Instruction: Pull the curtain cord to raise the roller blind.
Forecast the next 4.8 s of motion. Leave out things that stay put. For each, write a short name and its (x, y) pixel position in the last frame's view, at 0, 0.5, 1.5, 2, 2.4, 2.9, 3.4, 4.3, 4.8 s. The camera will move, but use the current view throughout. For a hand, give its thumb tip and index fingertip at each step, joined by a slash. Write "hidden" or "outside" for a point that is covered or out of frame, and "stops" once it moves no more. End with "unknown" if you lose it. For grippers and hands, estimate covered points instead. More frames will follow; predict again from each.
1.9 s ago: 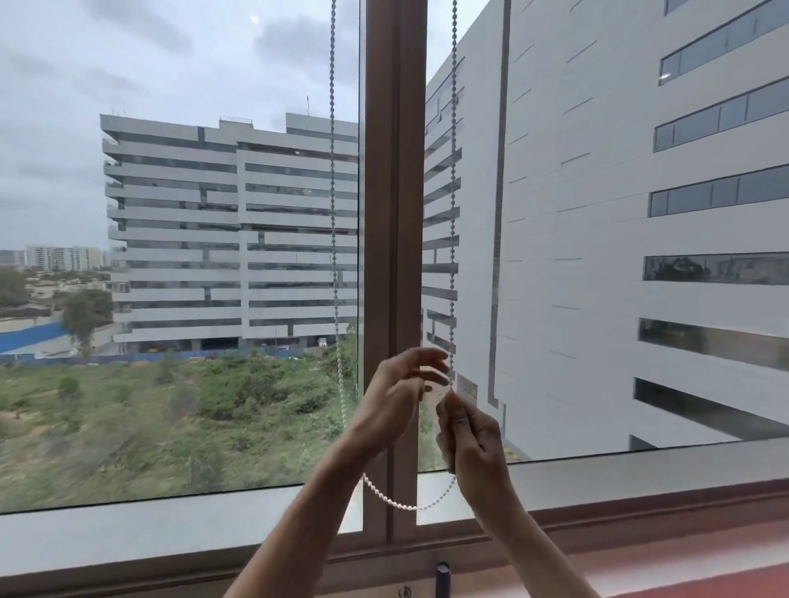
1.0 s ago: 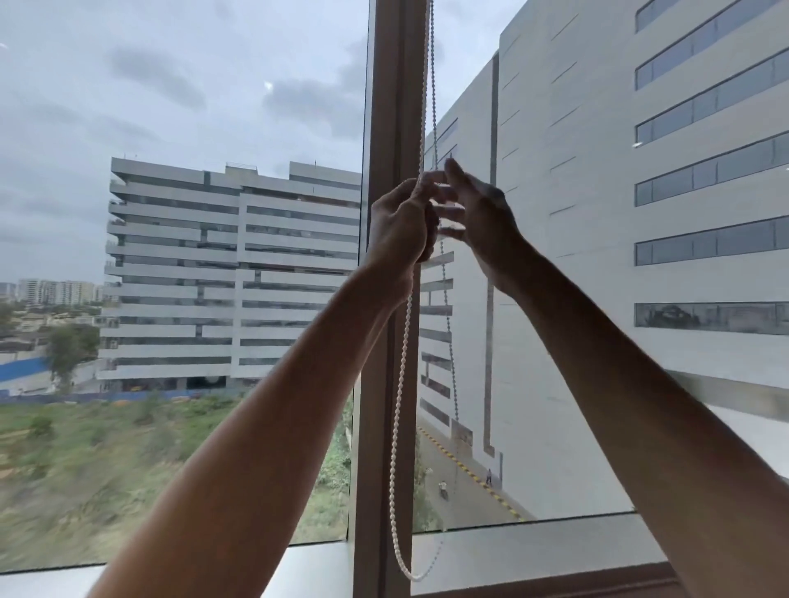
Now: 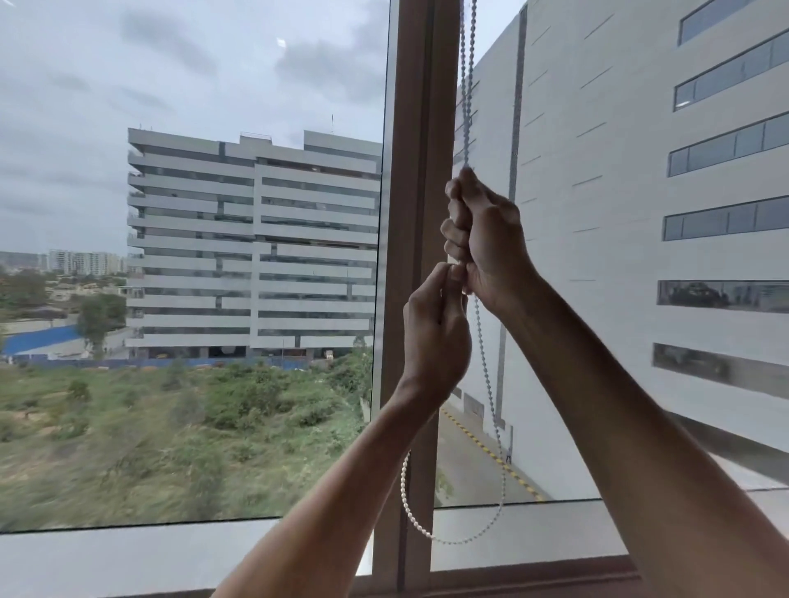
white beaded blind cord: (465, 265) (467, 290) (464, 306) (444, 303) (441, 283) (466, 158) (475, 238) (472, 284) (479, 287)
left hand: (452, 271)/(454, 306) (460, 398)/(472, 418) (442, 452)/(448, 422) (448, 164)/(458, 172) (453, 141)/(475, 157) (458, 167)/(470, 202) (470, 251)/(481, 280) (463, 406)/(476, 435) (455, 370)/(451, 337)
right hand: (462, 173)/(448, 197) (461, 315)/(453, 345) (459, 375)/(455, 411) (436, 381)/(427, 424) (497, 133)/(473, 165) (468, 72)/(445, 88) (480, 167)/(465, 188) (469, 330)/(455, 355) (476, 347)/(459, 368)

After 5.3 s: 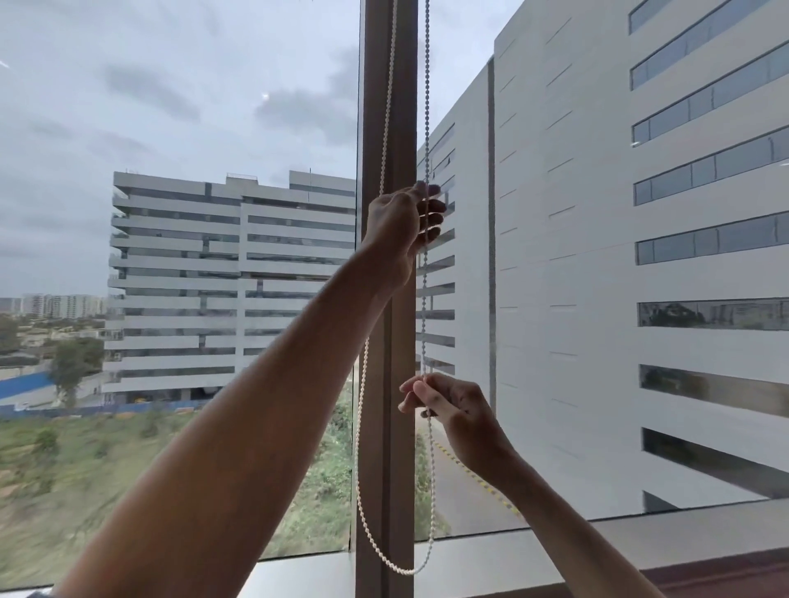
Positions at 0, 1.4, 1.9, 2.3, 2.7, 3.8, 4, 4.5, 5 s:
white beaded blind cord: (424, 302) (425, 257) (432, 253) (432, 303) (442, 292) (419, 181) (420, 188) (421, 204) (436, 113)
left hand: (422, 190)/(445, 196) (426, 260)/(432, 291) (431, 334)/(444, 358) (434, 401)/(446, 421) (414, 364)/(426, 346) (414, 189)/(428, 219) (416, 196)/(429, 227) (420, 209)/(431, 240) (406, 128)/(420, 133)
right hand: (420, 375)/(400, 393) (425, 191)/(427, 216) (430, 262)/(431, 291) (430, 322)/(429, 357) (439, 328)/(434, 367) (420, 97)/(405, 108) (420, 107)/(419, 121) (422, 126)/(418, 145) (430, 128)/(424, 159)

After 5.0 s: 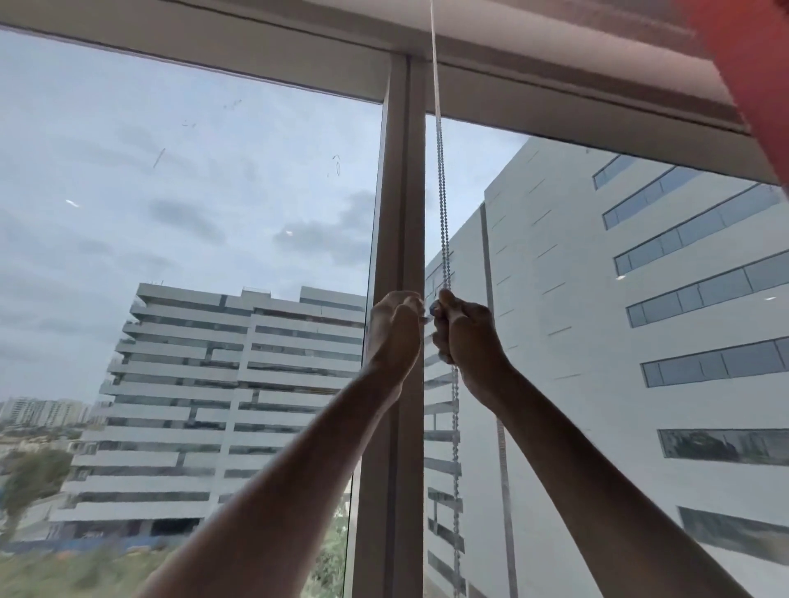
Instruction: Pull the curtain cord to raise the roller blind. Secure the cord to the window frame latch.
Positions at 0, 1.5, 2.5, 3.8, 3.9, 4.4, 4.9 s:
white beaded blind cord: (446, 281) (413, 246) outside outside outside outside outside
left hand: (418, 293)/(431, 295) (417, 259)/(432, 285) outside outside outside outside outside
right hand: (441, 292)/(435, 322) (418, 223)/(399, 224) outside outside outside outside outside

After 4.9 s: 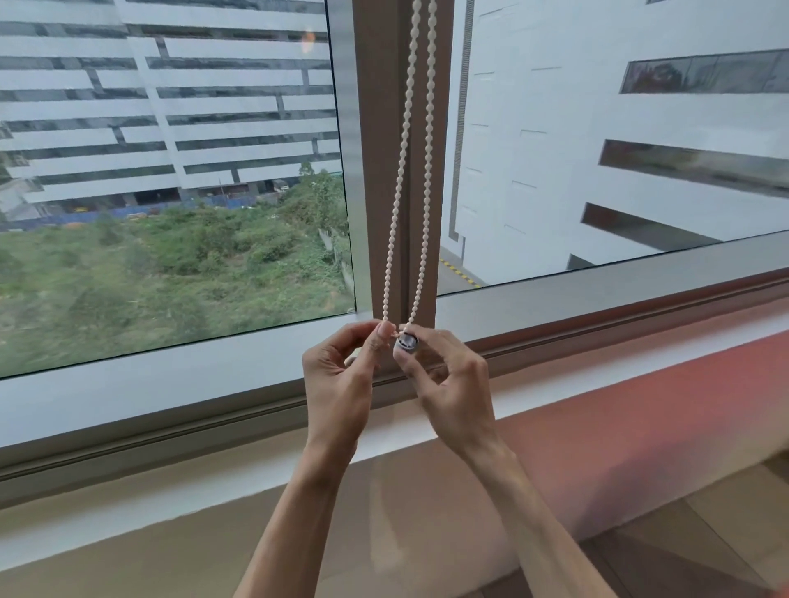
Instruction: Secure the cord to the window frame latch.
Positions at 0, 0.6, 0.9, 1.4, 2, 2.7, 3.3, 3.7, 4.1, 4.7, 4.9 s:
white beaded blind cord: (425, 222) (383, 241) (377, 246) (364, 242) (464, 231) (426, 227) (415, 211) (374, 219) (287, 227) (386, 223) (377, 218)
small silver cord connector: (407, 343) (400, 335) (394, 334) (396, 337) (410, 330) (471, 311) (473, 303) (450, 295) (439, 294) (419, 310) (416, 307)
black cylindrical cord weight: (462, 395) (462, 395) (462, 395) (462, 395) (462, 395) (462, 395) (462, 395) (462, 395) (462, 395) (458, 388) (457, 363)
left hand: (388, 328)/(397, 332) (386, 329)/(388, 333) (378, 323)/(381, 331) (379, 328)/(402, 330) (395, 323)/(406, 316) (451, 300)/(485, 304) (452, 300)/(464, 277) (428, 293)/(448, 282) (419, 290)/(438, 285) (404, 298)/(424, 298) (400, 297)/(419, 296)
right hand: (400, 351)/(402, 328) (398, 352)/(413, 322) (388, 355)/(401, 323) (411, 331)/(418, 313) (422, 343)/(411, 312) (456, 335)/(468, 292) (459, 328)/(469, 288) (458, 331)/(465, 296) (464, 383)/(478, 371) (450, 385)/(449, 376) (446, 363)/(450, 344)

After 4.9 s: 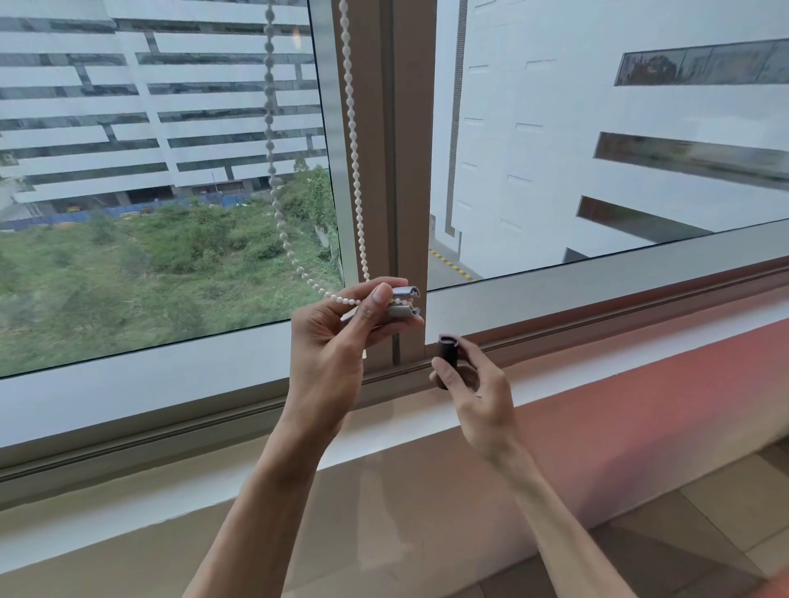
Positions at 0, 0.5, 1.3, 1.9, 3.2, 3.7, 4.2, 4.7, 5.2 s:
white beaded blind cord: (359, 210) (347, 211) (345, 217) (351, 221) (366, 224) (350, 219) (358, 219) (415, 218) (371, 215)
small silver cord connector: (402, 302) (401, 313) (404, 316) (408, 316) (405, 319) (406, 322) (412, 325) (413, 327) (423, 327)
left hand: (385, 291)/(405, 291) (384, 301)/(402, 297) (381, 302)/(401, 296) (387, 299)/(412, 302) (382, 301)/(409, 307) (384, 303)/(412, 309) (390, 302)/(420, 311) (386, 303)/(416, 319) (408, 301)/(415, 281)
right hand: (436, 359)/(440, 340) (441, 334)/(445, 309) (454, 341)/(459, 313) (459, 337)/(463, 316) (455, 344)/(451, 317) (454, 343)/(445, 323) (440, 363)/(440, 335) (445, 356)/(444, 340) (441, 366)/(437, 356)

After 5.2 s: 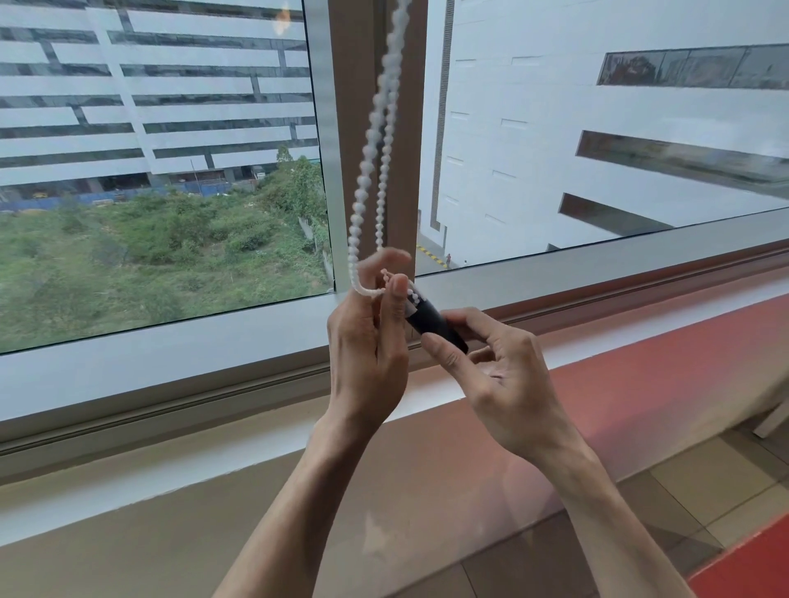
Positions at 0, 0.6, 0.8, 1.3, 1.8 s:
white beaded blind cord: (364, 191) (438, 206) (433, 211) (431, 213) (437, 195)
small silver cord connector: (412, 300) (425, 321) (428, 323) (425, 316) (421, 314)
black cylindrical cord weight: (438, 327) (427, 350) (427, 351) (422, 340) (418, 341)
left hand: (398, 275)/(405, 256) (440, 344)/(436, 330) (439, 346)/(438, 337) (434, 337)/(433, 331) (430, 338)/(431, 336)
right hand: (428, 337)/(424, 328) (424, 357)/(423, 341) (425, 354)/(423, 337) stops

